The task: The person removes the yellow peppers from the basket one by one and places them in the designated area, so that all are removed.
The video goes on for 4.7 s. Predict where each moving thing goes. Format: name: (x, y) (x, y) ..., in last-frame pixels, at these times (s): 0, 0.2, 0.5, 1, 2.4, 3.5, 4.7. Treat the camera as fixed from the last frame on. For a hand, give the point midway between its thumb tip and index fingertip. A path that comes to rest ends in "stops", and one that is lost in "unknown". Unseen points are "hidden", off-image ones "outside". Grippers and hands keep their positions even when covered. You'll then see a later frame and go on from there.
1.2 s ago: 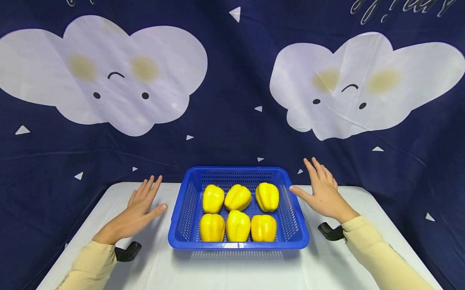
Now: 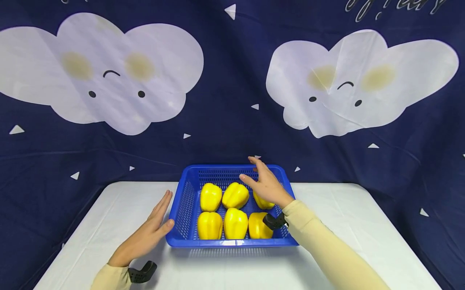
left hand: (174, 206) (175, 207) (177, 210) (181, 215) stops
right hand: (246, 167) (240, 167) (230, 168) (218, 176) (206, 196) (205, 195) (208, 189)

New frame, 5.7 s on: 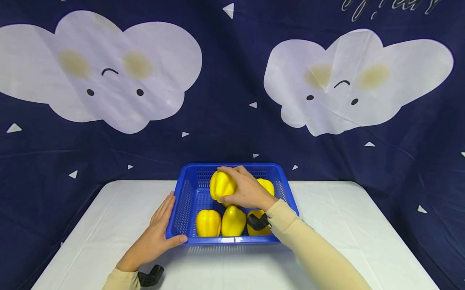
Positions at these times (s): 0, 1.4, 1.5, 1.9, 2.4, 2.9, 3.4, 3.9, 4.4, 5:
yellow bell pepper: (223, 186) (267, 185) (271, 184) (280, 181) (290, 181) (299, 180) (302, 182) (301, 189) (302, 192) (303, 194)
right hand: (219, 184) (268, 184) (272, 183) (284, 180) (295, 180) (305, 180) (309, 183) (308, 190) (309, 192) (311, 196)

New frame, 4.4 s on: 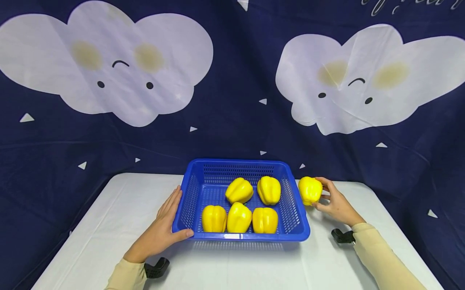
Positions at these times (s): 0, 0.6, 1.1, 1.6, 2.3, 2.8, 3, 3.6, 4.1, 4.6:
right hand: (316, 192) (318, 196) (321, 197) (321, 196) (318, 180) (303, 174) (296, 172) (276, 171) (260, 170) (247, 173)

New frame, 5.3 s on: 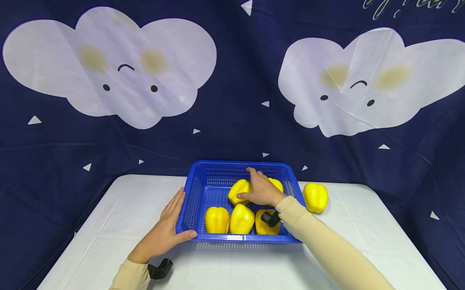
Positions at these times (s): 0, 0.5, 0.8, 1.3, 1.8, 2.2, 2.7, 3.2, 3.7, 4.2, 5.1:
yellow bell pepper: (241, 193) (240, 193) (240, 192) (241, 191) (241, 190) (241, 190) (241, 190) (241, 189) (242, 187) (245, 187) (249, 186)

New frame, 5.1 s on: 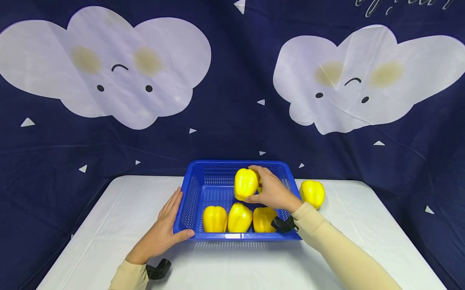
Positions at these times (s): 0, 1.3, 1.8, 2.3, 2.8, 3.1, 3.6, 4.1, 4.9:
yellow bell pepper: (246, 184) (275, 187) (286, 188) (304, 182) (317, 183) (324, 183) (334, 185) (339, 188) (341, 194)
right hand: (248, 183) (277, 188) (290, 188) (308, 183) (321, 184) (328, 184) (338, 186) (344, 189) (346, 195)

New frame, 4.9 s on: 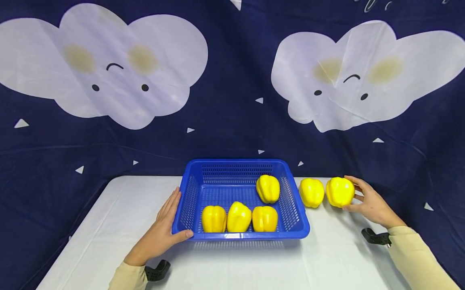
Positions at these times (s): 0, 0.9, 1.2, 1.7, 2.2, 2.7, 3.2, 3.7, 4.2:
right hand: (345, 193) (339, 197) (338, 197) (338, 195) (339, 192) (333, 184) (321, 176) (307, 167) (288, 165)

